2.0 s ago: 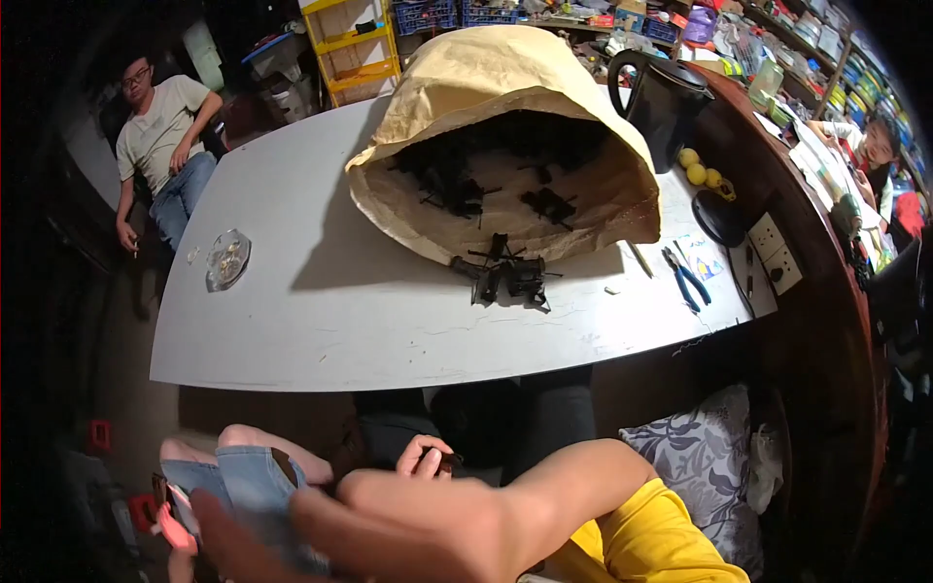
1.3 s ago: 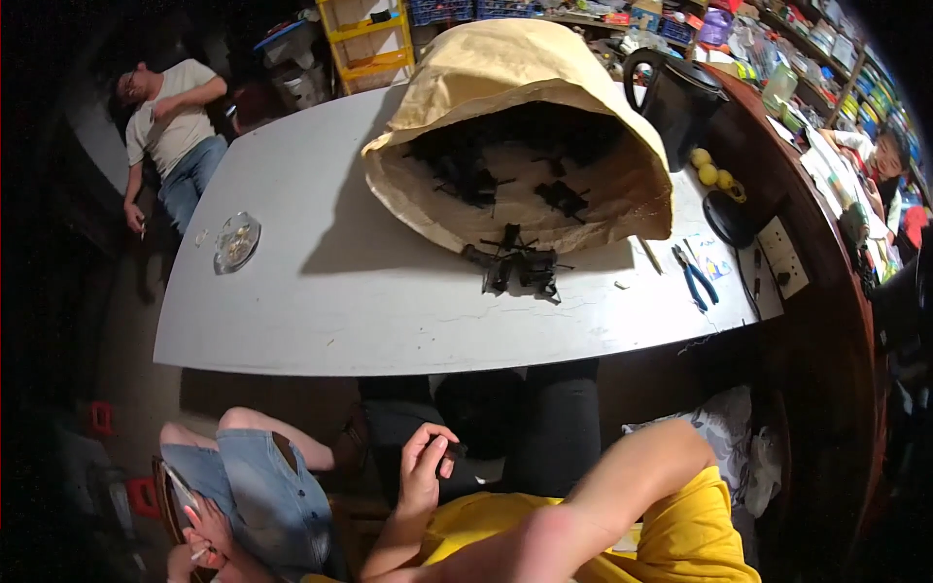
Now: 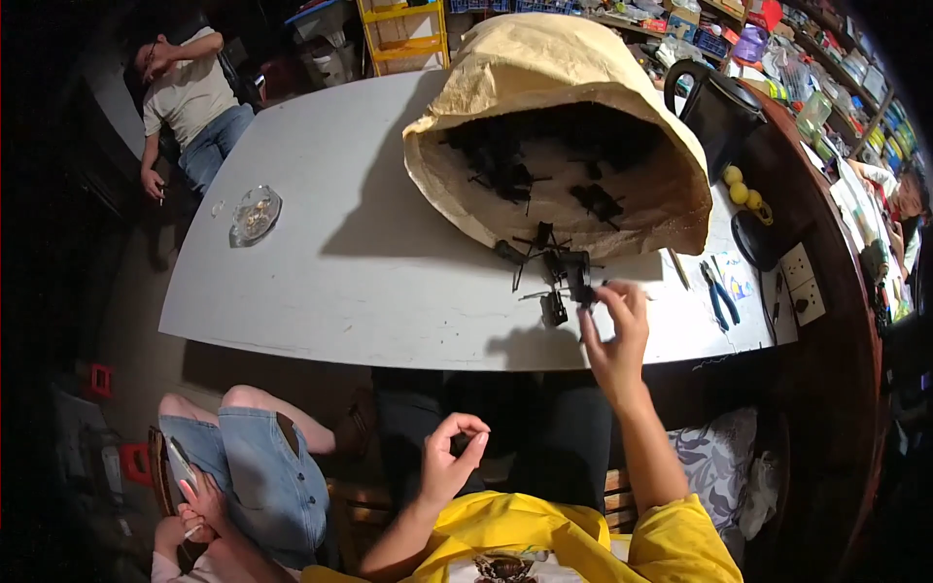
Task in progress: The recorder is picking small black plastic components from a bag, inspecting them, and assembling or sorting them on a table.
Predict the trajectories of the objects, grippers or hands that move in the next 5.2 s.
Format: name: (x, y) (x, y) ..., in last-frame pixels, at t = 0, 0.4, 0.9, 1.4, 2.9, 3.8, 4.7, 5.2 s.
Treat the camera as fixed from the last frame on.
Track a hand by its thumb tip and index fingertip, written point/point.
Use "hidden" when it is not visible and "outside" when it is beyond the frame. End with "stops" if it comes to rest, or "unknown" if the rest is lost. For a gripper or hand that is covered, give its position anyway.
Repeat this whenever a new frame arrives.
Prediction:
black plastic component: (461, 443) (496, 448) (501, 449) (492, 461) (484, 454) hidden hidden hidden
black plastic component with sprues: (554, 308) (554, 308) (554, 308) (554, 308) (554, 308) (529, 402) (513, 435) (534, 450)
left hand: (485, 435)/(484, 433) (511, 457)/(508, 431) (513, 458)/(502, 439) (512, 458)/(508, 449) (509, 456)/(495, 452) (515, 422)/(499, 402) (519, 448)/(502, 441) (532, 469)/(538, 439)
right hand: (587, 311)/(597, 293) (536, 432)/(492, 437) (520, 421)/(500, 450) (511, 433)/(507, 446) (511, 457)/(510, 437) (551, 400)/(546, 395) (520, 445)/(517, 428) (544, 426)/(520, 430)

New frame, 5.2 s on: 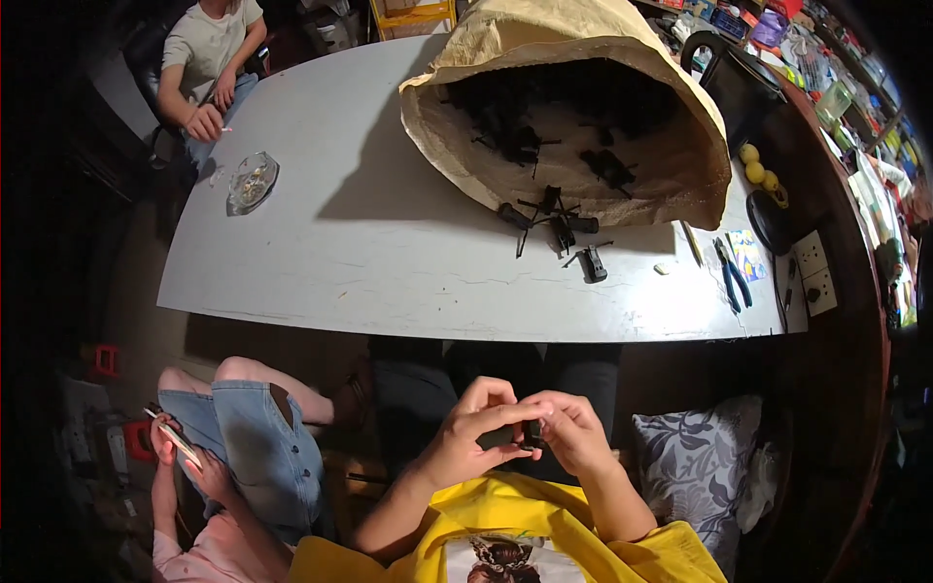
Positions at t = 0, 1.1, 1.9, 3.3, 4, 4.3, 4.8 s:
black plastic component with sprues: (592, 264) (595, 264) (521, 412) (512, 425) hidden hidden hidden
black plastic component with sprues: (583, 224) (583, 224) (583, 224) (583, 224) (583, 224) (586, 228) (612, 240)
left hand: (529, 450)/(536, 418) (502, 426)/(497, 435) (516, 422)/(516, 402) (523, 446)/(508, 421) (512, 409)/(508, 391) (510, 422)/(509, 391) (521, 423)/(521, 406)
right hand: (543, 404)/(517, 408) (600, 275)/(611, 258) (539, 404)/(523, 408) (533, 424)/(520, 415) (571, 329)/(567, 315) (599, 243)/(598, 222) (620, 248)/(623, 225)

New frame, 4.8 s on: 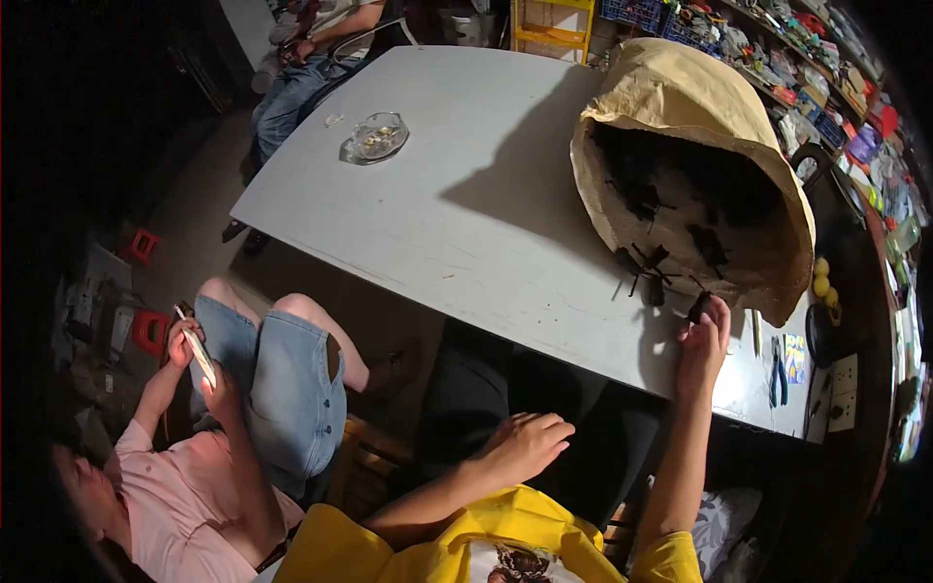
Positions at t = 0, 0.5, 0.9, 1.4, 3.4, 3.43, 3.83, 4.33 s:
black plastic component with sprues: (700, 308) (585, 425) (573, 438) hidden (552, 440) (552, 435) hidden hidden
black plastic component with sprues: (628, 262) (628, 262) (628, 262) (628, 262) (628, 262) (628, 262) (628, 262) (691, 254)
left hand: (566, 446)/(571, 431) (572, 435)/(581, 409) (579, 447)/(587, 428) (584, 437)/(586, 432) (552, 445)/(543, 435) (553, 442)/(545, 431) (560, 430)/(559, 423) (563, 426)/(561, 427)
right hand: (700, 317)/(707, 297) (622, 419)/(591, 411) (601, 425)/(579, 445) (598, 430)/(596, 438) (561, 450)/(560, 431) (565, 447)/(563, 429) (640, 275)/(642, 255) (686, 258)/(695, 235)

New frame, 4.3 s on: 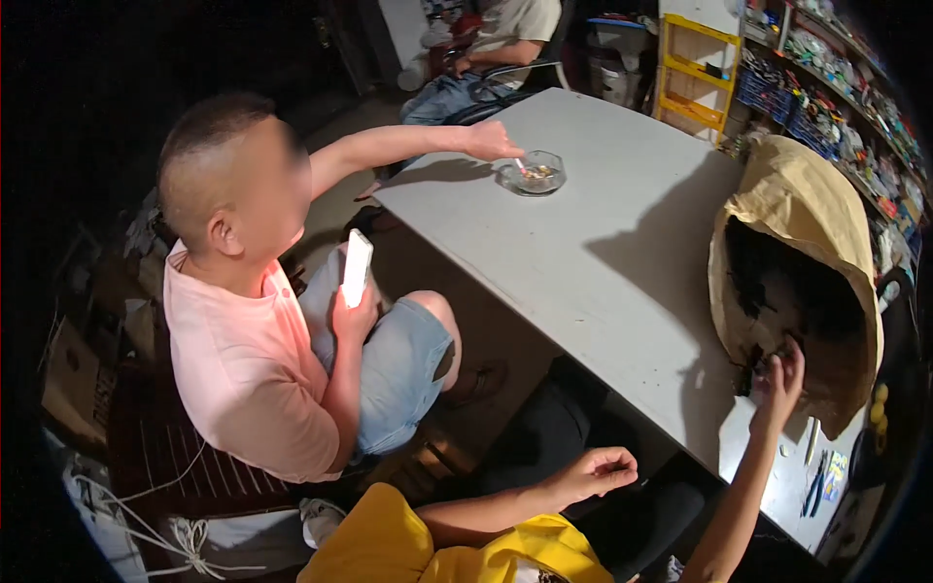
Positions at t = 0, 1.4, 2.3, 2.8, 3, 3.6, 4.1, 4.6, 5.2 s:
black plastic component with sprues: (780, 354) (637, 483) (631, 496) (642, 498) hidden hidden hidden hidden hidden
black plastic component with sprues: (744, 380) (744, 380) (744, 380) (744, 380) (744, 380) (758, 410) (651, 475) (636, 474) (625, 494)
left hand: (636, 476)/(632, 477) (639, 499)/(633, 480) (633, 511)/(647, 488) (641, 501)/(647, 493) (639, 483)/(633, 481) (611, 445)/(591, 467) (638, 492)/(630, 472) (643, 478)/(634, 474) (626, 501)/(617, 499)
right hand: (775, 357)/(787, 338) (652, 493)/(643, 486) (651, 489)/(641, 485) (654, 501)/(653, 496) (689, 463)/(687, 462) (759, 420)/(763, 417) (669, 468)/(656, 466) (646, 484)/(653, 469) (628, 504)/(637, 491)

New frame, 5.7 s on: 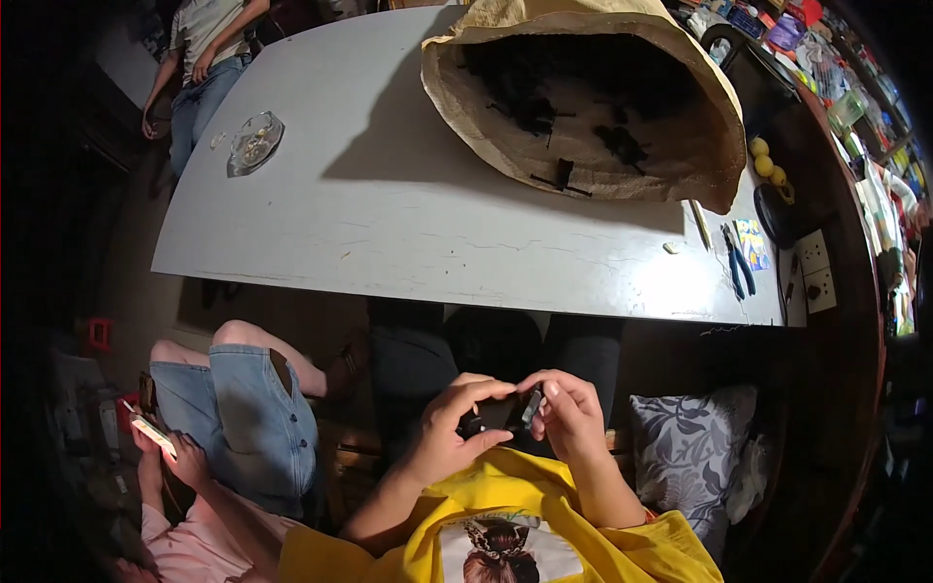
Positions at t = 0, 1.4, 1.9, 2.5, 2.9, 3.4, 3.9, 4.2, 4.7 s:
black plastic component with sprues: (563, 173) (563, 173) (543, 239) (538, 372) (502, 387) (508, 397) (514, 407) (511, 408) (511, 398)
left hand: (510, 433)/(508, 395) (517, 395)/(523, 375) (503, 384)/(497, 333) (536, 388)/(539, 371) (515, 386)/(517, 382) (523, 406)/(517, 365) (507, 420)/(496, 411) (515, 421)/(504, 402) (504, 400)/(496, 391)
right hand: (548, 384)/(521, 389) (559, 297)/(565, 274) (557, 260)/(551, 257) (553, 369)/(544, 345) (537, 376)/(531, 366) (523, 392)/(527, 388) (543, 380)/(522, 386) (532, 408)/(521, 395) (513, 408)/(517, 397)

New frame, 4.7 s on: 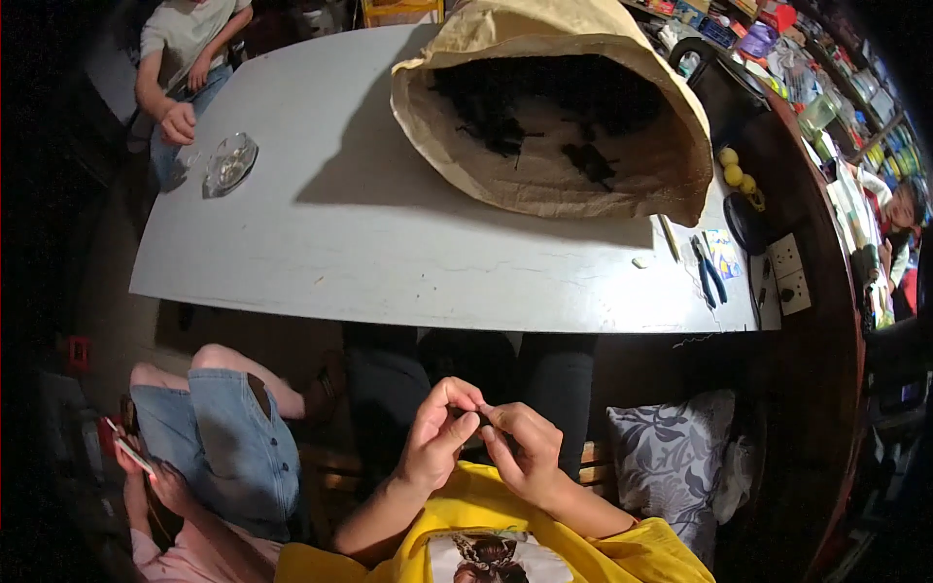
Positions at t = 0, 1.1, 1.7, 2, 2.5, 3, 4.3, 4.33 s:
black plastic component with sprues: hidden (513, 245) (472, 341) (456, 403) (470, 417) (470, 415) (477, 429) (479, 427)
black plastic component with sprues: hidden (493, 254) (508, 241) stops
left hand: (476, 419)/(468, 410) (426, 382)/(434, 388) (456, 387)/(451, 356) (459, 407)/(458, 389) (485, 422)/(480, 407) (478, 419)/(477, 408) (468, 459)/(467, 406) (475, 457)/(467, 407)
right hand: (485, 426)/(488, 416) (511, 265)/(500, 236) (502, 353)/(511, 264) (523, 413)/(486, 334) (495, 397)/(474, 371) (482, 408)/(471, 381) (496, 426)/(481, 415) (496, 427)/(483, 415)

